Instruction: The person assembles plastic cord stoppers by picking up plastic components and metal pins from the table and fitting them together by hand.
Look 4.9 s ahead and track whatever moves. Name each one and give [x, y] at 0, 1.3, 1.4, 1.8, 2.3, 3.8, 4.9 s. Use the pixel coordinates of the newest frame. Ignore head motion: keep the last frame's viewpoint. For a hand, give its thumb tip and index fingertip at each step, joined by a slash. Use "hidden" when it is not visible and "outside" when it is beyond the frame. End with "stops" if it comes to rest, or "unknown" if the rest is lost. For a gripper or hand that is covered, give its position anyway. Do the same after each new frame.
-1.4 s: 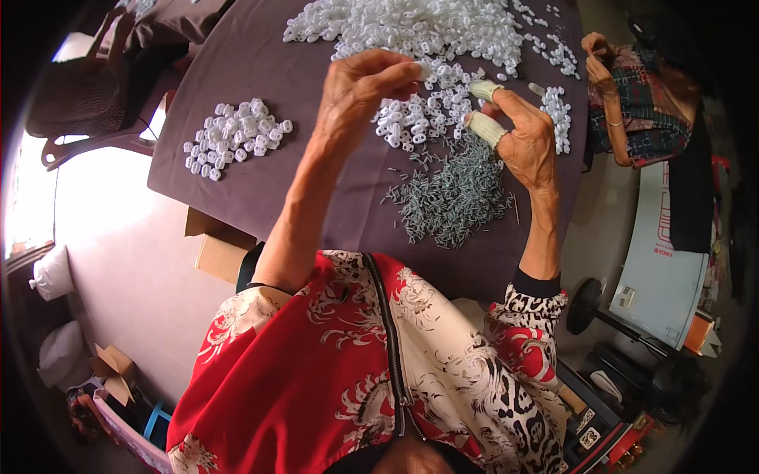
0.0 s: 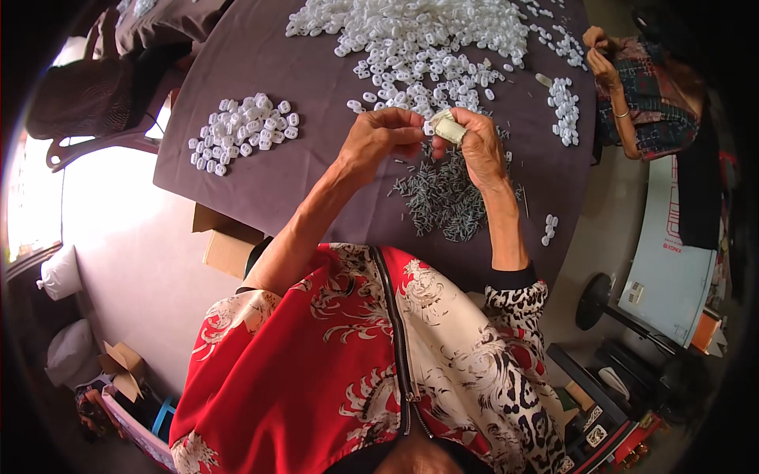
white plastic stopper plunger: [428, 127] [384, 104] [384, 103] [395, 102] [464, 66] [515, 95] [508, 94]
small gray metal pin: hidden hidden hidden hidden [494, 83] hidden [513, 87]
left hand: [419, 131]/[420, 127] [380, 103]/[382, 101] [381, 103]/[383, 100] [390, 102]/[393, 99] [465, 70]/[465, 65] [500, 111]/[507, 103] [498, 89]/[502, 84]
right hand: [444, 126]/[432, 128] [427, 153]/[426, 146] [422, 163]/[421, 156] [394, 190]/[383, 181] [517, 96]/[506, 77] [520, 98]/[515, 63] [535, 95]/[526, 78]

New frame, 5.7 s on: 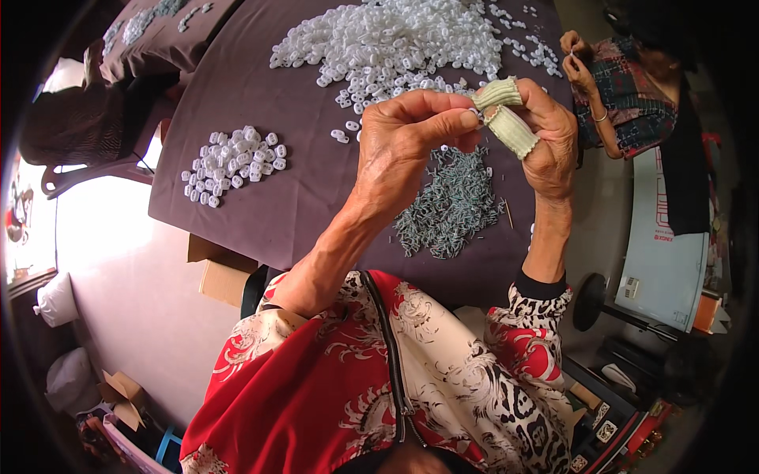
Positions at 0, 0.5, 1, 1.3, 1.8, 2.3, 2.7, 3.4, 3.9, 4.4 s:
white plastic stopper plunger: [477, 116] [467, 111] [462, 105] [463, 109] [465, 112] [467, 115] [461, 115] [467, 120] [458, 109] [337, 58]
small gray metal pin: [480, 111] [470, 104] [463, 98] hidden hidden hidden hidden hidden [463, 103] [344, 61]
left hand: [468, 116]/[468, 109] [460, 108]/[463, 103] [453, 101]/[455, 98] [455, 106]/[458, 104] [466, 112]/[467, 110] [462, 115]/[463, 112] [463, 121]/[461, 108] [471, 128]/[462, 103] [457, 114]/[453, 98] [328, 60]/[334, 49]
right hand: [501, 117]/[490, 96] [493, 125]/[488, 86] [471, 127]/[479, 91] [475, 124]/[483, 94] [487, 132]/[484, 100] [494, 125]/[485, 97] [495, 122]/[486, 100] [497, 124]/[481, 107] [490, 110]/[475, 94] [392, 140]/[386, 133]

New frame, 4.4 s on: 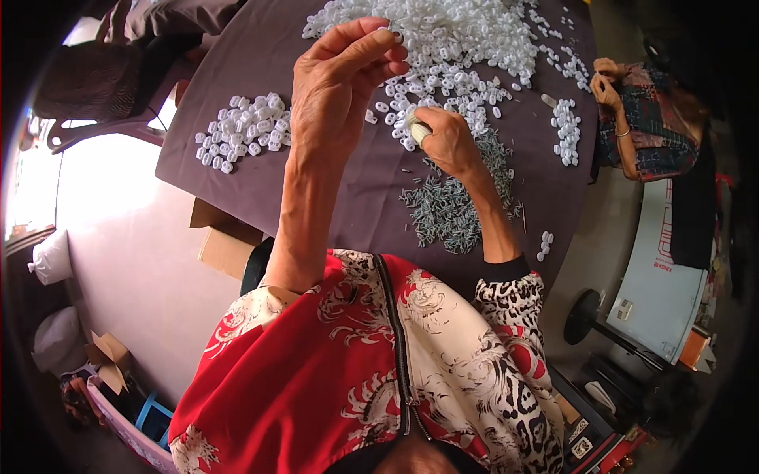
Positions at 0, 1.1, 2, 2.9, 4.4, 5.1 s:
white plastic stopper plunger: [393, 34] [449, 71] [495, 102] [496, 106] [536, 98] hidden
white plastic stopper housing: hidden [484, 96] hidden [520, 105] [545, 85] [534, 88]
left hand: [383, 34]/[390, 25] [439, 68]/[443, 64] [484, 100]/[487, 96] [484, 102]/[489, 99] [531, 101]/[530, 96] [529, 108]/[523, 97]
right hand: [421, 127]/[416, 119] [497, 102]/[484, 79] [521, 117]/[506, 84] [528, 116]/[518, 94] [569, 98]/[561, 69] [556, 102]/[550, 70]

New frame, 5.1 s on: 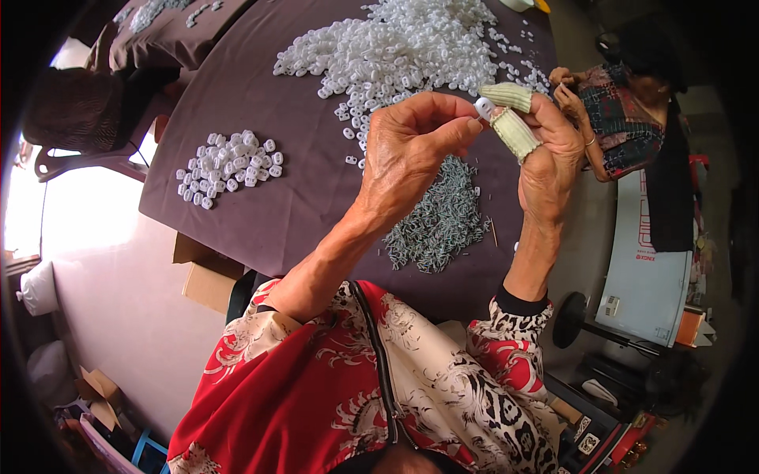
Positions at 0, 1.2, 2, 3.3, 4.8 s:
white plastic stopper housing: [484, 108] [475, 111] [473, 115] [471, 117] [469, 133]
left hand: [479, 127]/[474, 117] [468, 126]/[467, 125] [467, 132]/[463, 129] [468, 126]/[465, 118] [456, 123]/[460, 130]
right hand: [506, 118]/[497, 88] [492, 119]/[483, 96] [493, 124]/[484, 97] [497, 134]/[483, 105] [477, 148]/[479, 120]

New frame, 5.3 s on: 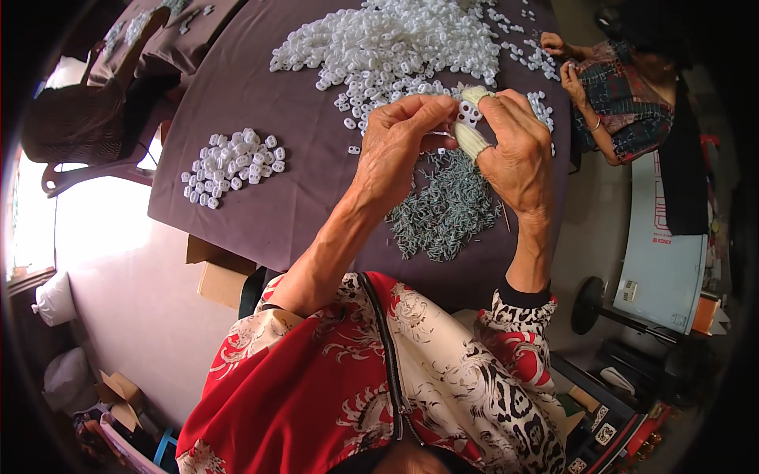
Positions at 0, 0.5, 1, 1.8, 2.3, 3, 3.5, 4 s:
white plastic stopper housing: [468, 111] [467, 114] [471, 122] [468, 127] [471, 130] [472, 131] [475, 137] [476, 141]
left hand: [449, 101]/[458, 109] [455, 109]/[457, 116] [456, 113]/[462, 119] [451, 116]/[459, 122] [454, 121]/[461, 127] [457, 120]/[463, 128] [460, 123]/[465, 130] [464, 130]/[468, 137]
right hand: [480, 130]/[477, 102] [473, 130]/[477, 105] [481, 136]/[479, 117] [477, 138]/[477, 123] [481, 140]/[482, 131] [481, 145]/[481, 125] [483, 148]/[482, 129] [481, 150]/[489, 139]

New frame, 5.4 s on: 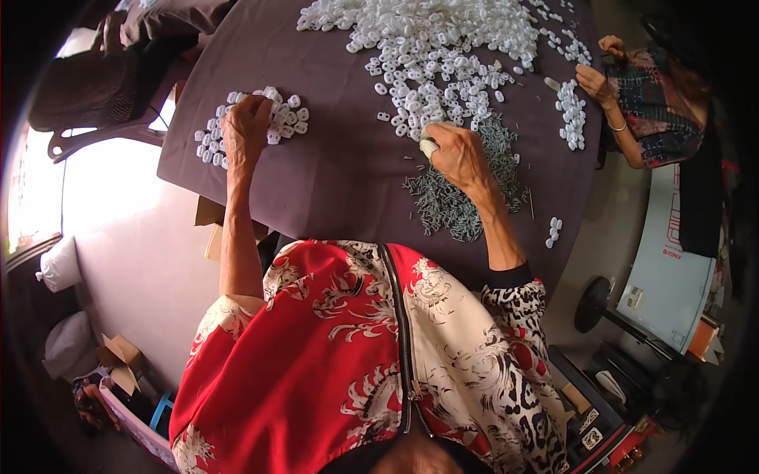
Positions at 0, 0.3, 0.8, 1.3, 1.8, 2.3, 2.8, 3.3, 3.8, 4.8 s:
small gray metal pin: hidden hidden hidden [438, 135] [439, 129] [439, 133] [446, 134] [442, 146] [449, 136] [522, 113]
white plastic stopper plunger: [383, 116] [383, 116] [383, 116] [383, 116] [383, 116] [383, 116] [383, 116] [383, 116] [415, 113] [515, 114]
left hand: [268, 101]/[264, 99] [322, 99]/[317, 94] [416, 134]/[419, 143] [430, 125]/[433, 135] [433, 126]/[436, 134] [431, 129]/[433, 137] [435, 130]/[434, 139] [405, 148]/[404, 141] [400, 112]/[393, 107] [513, 117]/[514, 107]
right hand: [430, 144]/[434, 138] [409, 158]/[412, 154] [440, 152]/[433, 138] [455, 137]/[450, 119] [452, 137]/[448, 131] [450, 141]/[447, 134] [452, 144]/[450, 137] [454, 154]/[451, 145] [463, 142]/[456, 133] [540, 123]/[534, 107]

